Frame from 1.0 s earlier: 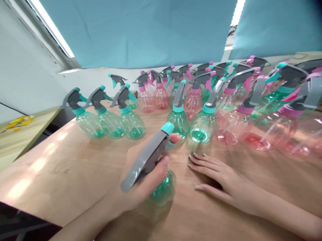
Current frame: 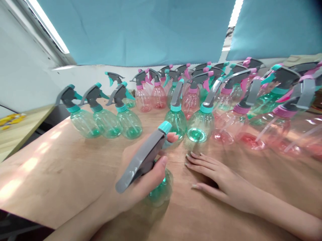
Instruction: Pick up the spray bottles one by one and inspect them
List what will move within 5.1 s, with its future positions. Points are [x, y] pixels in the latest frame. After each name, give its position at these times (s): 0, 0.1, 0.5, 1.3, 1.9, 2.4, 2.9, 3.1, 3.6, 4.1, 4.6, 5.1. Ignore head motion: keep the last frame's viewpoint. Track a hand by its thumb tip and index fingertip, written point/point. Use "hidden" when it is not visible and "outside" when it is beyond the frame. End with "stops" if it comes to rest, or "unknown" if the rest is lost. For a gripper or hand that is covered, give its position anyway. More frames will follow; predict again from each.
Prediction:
green spray bottle with grey trigger head: [154, 173] [154, 174] [154, 172] [151, 173] [151, 165] [153, 166] [153, 167] [153, 167] [151, 168] [147, 168] [147, 168] [151, 164]
left hand: [165, 158]/[173, 140] [165, 156]/[172, 139] [163, 155]/[171, 142] [161, 158]/[168, 157] [160, 148]/[162, 135] [166, 149]/[168, 132] [165, 154]/[167, 130] [165, 153]/[166, 129] [159, 154]/[167, 130] [154, 156]/[164, 141] [156, 156]/[164, 138] [161, 153]/[166, 127]

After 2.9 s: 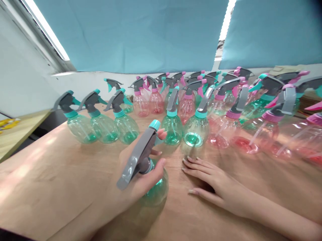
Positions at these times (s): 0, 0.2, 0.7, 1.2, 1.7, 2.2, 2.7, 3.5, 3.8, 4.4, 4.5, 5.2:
green spray bottle with grey trigger head: [149, 172] [149, 172] [148, 172] [143, 173] [143, 173] [147, 169] [148, 150] [150, 132] [146, 126] [147, 121] stops
left hand: [162, 158]/[163, 135] [161, 158]/[162, 134] [156, 158]/[163, 134] [150, 160]/[160, 145] [152, 161]/[161, 143] [157, 158]/[162, 131] unknown
right hand: [192, 193]/[181, 169] [192, 193]/[181, 169] [192, 192]/[182, 169] [192, 192]/[182, 169] [193, 193]/[182, 170] [193, 192]/[182, 170] [162, 170]/[162, 144] [141, 144]/[154, 120] [139, 136]/[149, 117] [148, 134]/[156, 117] [160, 132]/[166, 123] [165, 126]/[168, 119]

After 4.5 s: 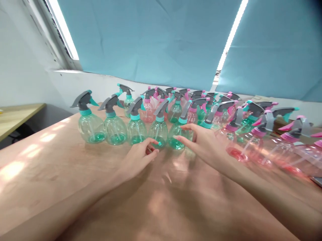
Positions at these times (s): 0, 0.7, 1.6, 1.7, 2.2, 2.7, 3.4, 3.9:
green spray bottle with grey trigger head: [180, 129] [181, 130] [184, 169] [186, 170] [182, 167] [179, 161] stops
left hand: [159, 149]/[160, 147] [185, 144]/[177, 125] [206, 161]/[195, 135] [201, 156]/[193, 138] [190, 153]/[194, 141] [184, 153]/[194, 134] [183, 155]/[190, 134] [184, 156]/[191, 150]
right hand: [176, 136]/[179, 129] [177, 131]/[179, 125] [174, 180]/[184, 161] [172, 192]/[182, 164] [190, 188]/[186, 158] [197, 188]/[189, 162] stops

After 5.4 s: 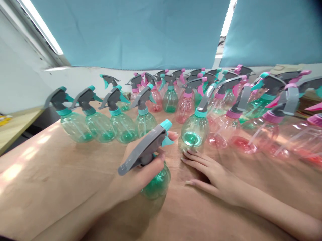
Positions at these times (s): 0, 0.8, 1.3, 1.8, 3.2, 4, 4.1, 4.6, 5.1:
green spray bottle with grey trigger head: [151, 166] [150, 168] [150, 165] [153, 165] [156, 176] [154, 171] stops
left hand: [162, 157]/[176, 141] [161, 160]/[171, 149] [165, 155]/[172, 141] [163, 156]/[168, 131] [167, 169]/[180, 150] [168, 163]/[173, 135] [169, 164]/[175, 135] [168, 164]/[175, 140] [169, 164]/[175, 139]

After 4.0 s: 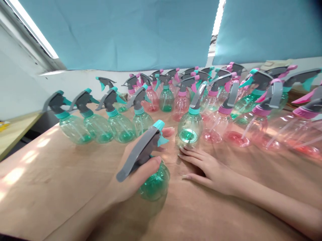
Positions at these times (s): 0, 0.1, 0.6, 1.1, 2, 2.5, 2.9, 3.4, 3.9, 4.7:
left hand: [162, 158]/[166, 132] [163, 158]/[169, 132] [162, 158]/[168, 136] [163, 158]/[169, 136] [159, 158]/[169, 146] [161, 156]/[167, 139] [161, 156]/[169, 134] [161, 157]/[169, 137] [162, 159]/[169, 136] [158, 158]/[167, 144]

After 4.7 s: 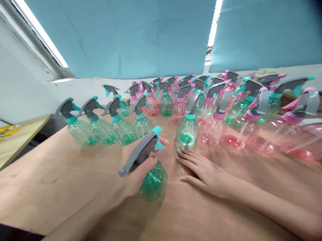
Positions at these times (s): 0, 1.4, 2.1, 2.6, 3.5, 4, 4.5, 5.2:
green spray bottle with grey trigger head: [149, 168] [157, 161] [163, 135] [165, 127] [164, 122] stops
pale green spray bottle with grey trigger head: [189, 124] [189, 124] [189, 124] [189, 124] [189, 124] [189, 124] [188, 124] [188, 157]
left hand: [156, 158]/[164, 146] [171, 156]/[169, 135] [136, 174]/[139, 157] [135, 170]/[139, 159] [149, 167]/[153, 156] [164, 165]/[166, 156] [169, 165]/[172, 159] [200, 158]/[191, 131]
right hand: [182, 180]/[176, 159] [152, 182]/[156, 149] [159, 145]/[169, 125] [162, 137]/[171, 121] [178, 140]/[181, 129] [186, 128]/[193, 113] [181, 127]/[188, 119] [183, 168]/[186, 149]

